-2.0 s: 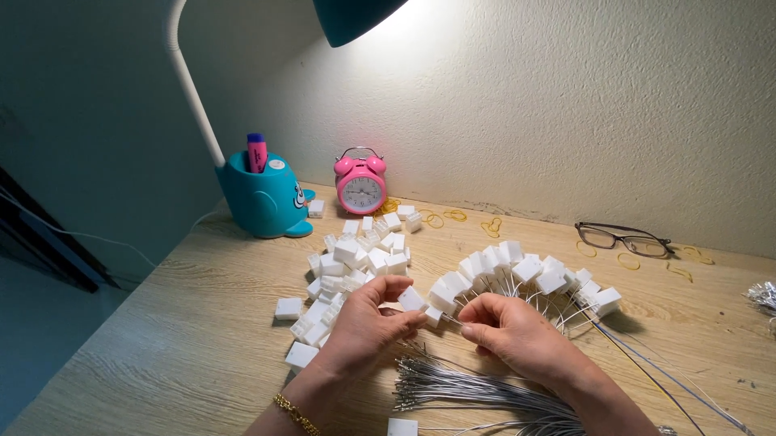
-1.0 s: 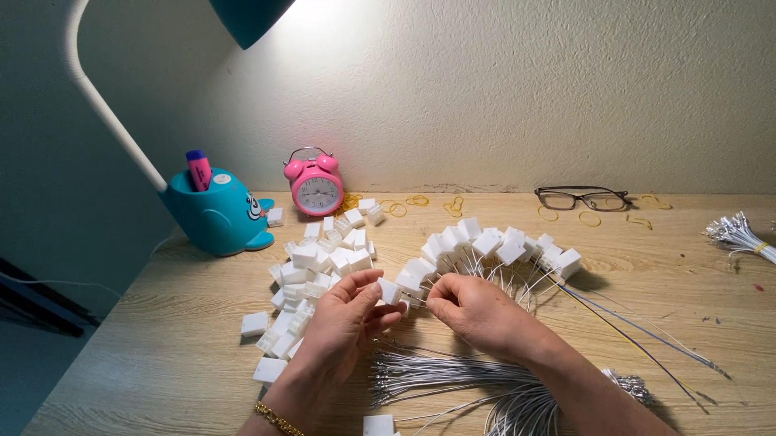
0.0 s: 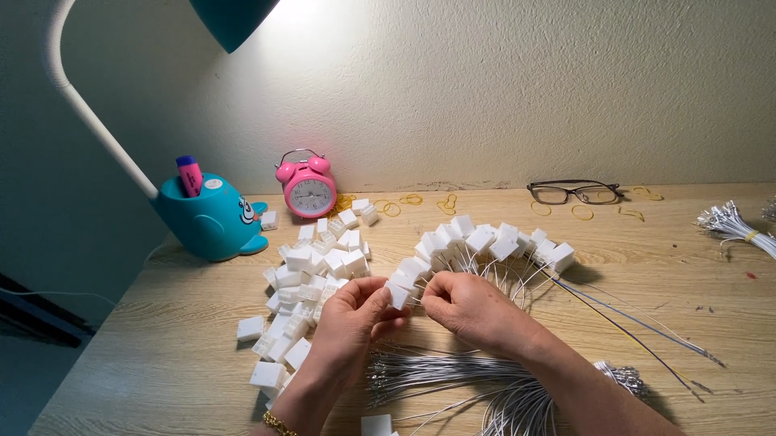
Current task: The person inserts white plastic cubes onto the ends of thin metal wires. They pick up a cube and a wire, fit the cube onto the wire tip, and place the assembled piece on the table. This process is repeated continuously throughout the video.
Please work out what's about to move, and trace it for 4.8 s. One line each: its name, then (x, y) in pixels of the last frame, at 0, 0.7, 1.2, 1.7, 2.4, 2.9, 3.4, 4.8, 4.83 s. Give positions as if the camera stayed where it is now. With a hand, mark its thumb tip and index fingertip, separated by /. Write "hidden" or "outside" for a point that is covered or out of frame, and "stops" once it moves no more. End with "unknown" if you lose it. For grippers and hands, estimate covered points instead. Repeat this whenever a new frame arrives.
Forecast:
white plastic cube: (396, 296) (408, 288) (422, 263) hidden hidden hidden hidden hidden hidden
thin metal-tipped wire: hidden hidden hidden hidden hidden (400, 339) (395, 310) (403, 296) (404, 297)
left hand: (387, 289)/(391, 285) (402, 283)/(404, 278) (419, 248)/(419, 246) (296, 347)/(298, 332) (304, 361)/(301, 368) (315, 356)/(298, 349) (311, 357)/(311, 351) (352, 290)/(361, 269) (353, 292)/(361, 269)
right hand: (433, 305)/(430, 314) (429, 290)/(431, 304) (437, 300)/(440, 311) (416, 343)/(428, 346) (426, 347)/(426, 358) (444, 344)/(425, 349) (403, 325)/(408, 337) (408, 303)/(410, 308) (408, 303)/(410, 308)

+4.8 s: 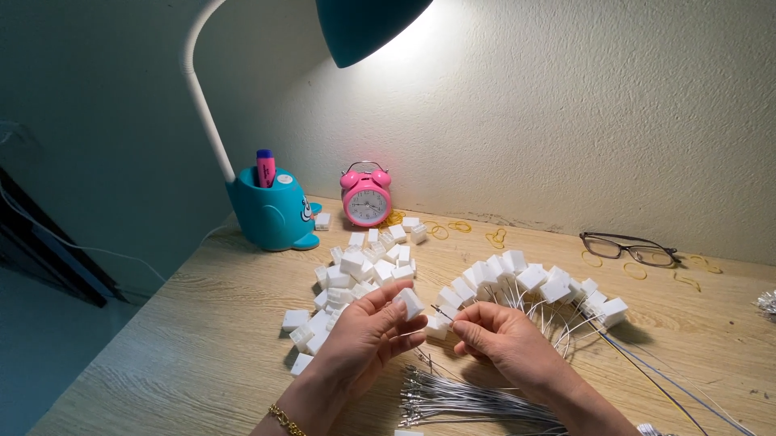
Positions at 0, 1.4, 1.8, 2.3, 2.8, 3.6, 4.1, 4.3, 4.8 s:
white plastic cube: (409, 303) (424, 312) (433, 317) (433, 315) (432, 314) (434, 315) (445, 310) (469, 286) hidden
thin metal-tipped wire: (450, 319) (443, 323) (449, 325) (447, 323) (447, 321) (452, 322) (463, 317) (489, 304) hidden
left hand: (405, 304)/(413, 283) (415, 306)/(420, 297) (426, 310)/(427, 305) (425, 309)/(427, 301) (424, 307)/(426, 302) (430, 313)/(427, 299) (436, 314)/(434, 293) (417, 303)/(414, 270) (348, 389)/(343, 357)
right hand: (454, 325)/(454, 331) (448, 330)/(462, 342) (455, 329)/(461, 342) (453, 333)/(454, 343) (448, 326)/(452, 338) (455, 327)/(457, 341) (465, 312)/(465, 325) (490, 296)/(494, 302) (461, 335)/(466, 338)

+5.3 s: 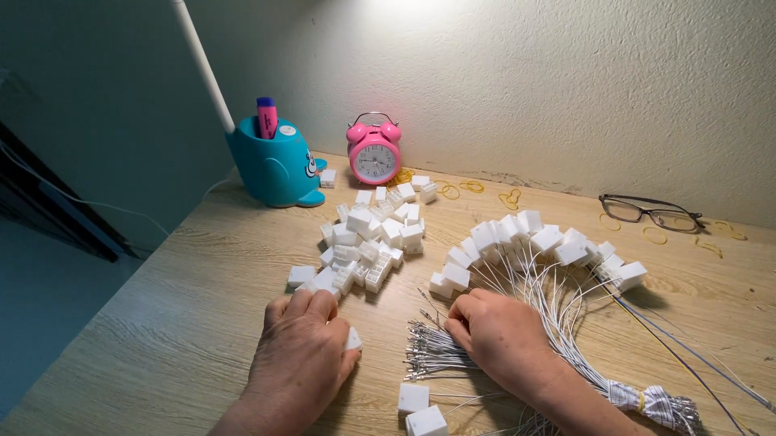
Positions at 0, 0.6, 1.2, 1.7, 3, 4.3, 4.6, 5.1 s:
white plastic cube: (350, 339) (415, 268) (424, 287) (428, 280) (441, 273) (503, 233) hidden hidden
thin metal-tipped wire: hidden (456, 281) (453, 287) (459, 284) (465, 285) (513, 255) hidden hidden
white plastic cube: (322, 356) (322, 356) (322, 356) (322, 356) (322, 356) (322, 356) (322, 356) (367, 326)
left hand: (358, 357)/(340, 338) (427, 275)/(434, 250) (442, 289)/(446, 286) (436, 288)/(442, 266) (432, 271)/(430, 257) (366, 286)/(372, 254) (314, 395)/(341, 345) (376, 346)/(382, 316)
right hand: (447, 321)/(457, 324) (460, 290)/(457, 297) (461, 294)/(461, 308) (466, 289)/(466, 297) (471, 284)/(475, 301) (513, 251)/(521, 252) (480, 276)/(487, 272) (452, 331)/(456, 332)

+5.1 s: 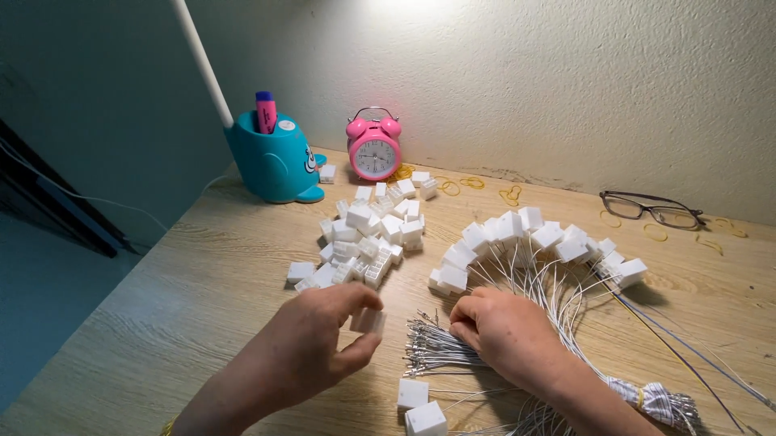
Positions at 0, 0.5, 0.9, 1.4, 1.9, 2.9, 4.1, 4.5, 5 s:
white plastic cube: (367, 321) hidden hidden hidden hidden (417, 298) (430, 273) (432, 267) (428, 272)
thin metal-tipped wire: hidden hidden hidden (436, 329) (435, 323) (454, 298) (461, 293) (461, 291) (464, 285)
left hand: (377, 341)/(383, 311) (424, 312)/(452, 312) (434, 321)/(429, 324) (423, 323)/(413, 325) (424, 329)/(420, 329) (448, 298)/(449, 300) (437, 289)/(432, 255) (435, 296)/(432, 252) (420, 268)/(433, 260)
right hand: (452, 327)/(457, 328) (447, 329)/(456, 337) (452, 323)/(454, 330) (442, 331)/(452, 332) (444, 330)/(453, 335) (455, 305)/(461, 317) (467, 300)/(470, 309) (467, 298)/(472, 308) (470, 291)/(475, 300)

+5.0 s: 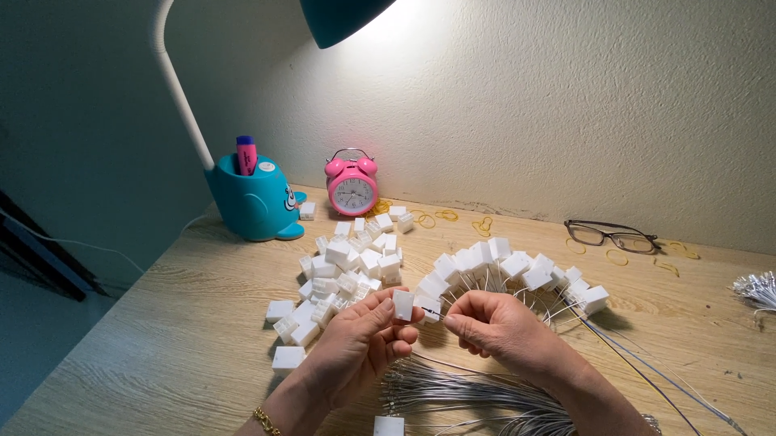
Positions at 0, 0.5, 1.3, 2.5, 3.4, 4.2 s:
white plastic cube: (403, 305) (407, 313) (415, 326) stops
left hand: (396, 301)/(409, 292) (396, 303)/(406, 308) (407, 313)/(421, 307) (414, 312)/(425, 308) (406, 316)/(419, 302) (405, 317)/(419, 303)

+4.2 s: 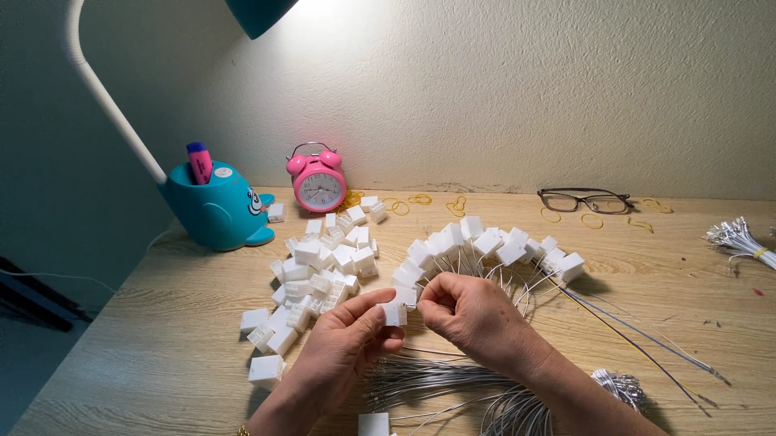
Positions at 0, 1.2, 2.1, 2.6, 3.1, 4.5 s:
white plastic cube: (393, 314) (398, 320) (397, 317) (452, 238) hidden hidden
thin metal-tipped wire: (415, 309) (414, 317) (414, 311) (460, 261) hidden hidden
thin metal-tipped wire: hidden hidden hidden hidden (404, 345) (387, 335)
left hand: (381, 310)/(395, 294) (387, 316)/(400, 299) (388, 311)/(400, 300) (309, 293)/(314, 267) (323, 328)/(331, 309) (335, 314)/(336, 307)
right hand: (423, 309)/(427, 318) (416, 319)/(427, 322) (418, 310)/(424, 324) (459, 270)/(462, 258) (413, 348)/(418, 347) (393, 344)/(398, 356)

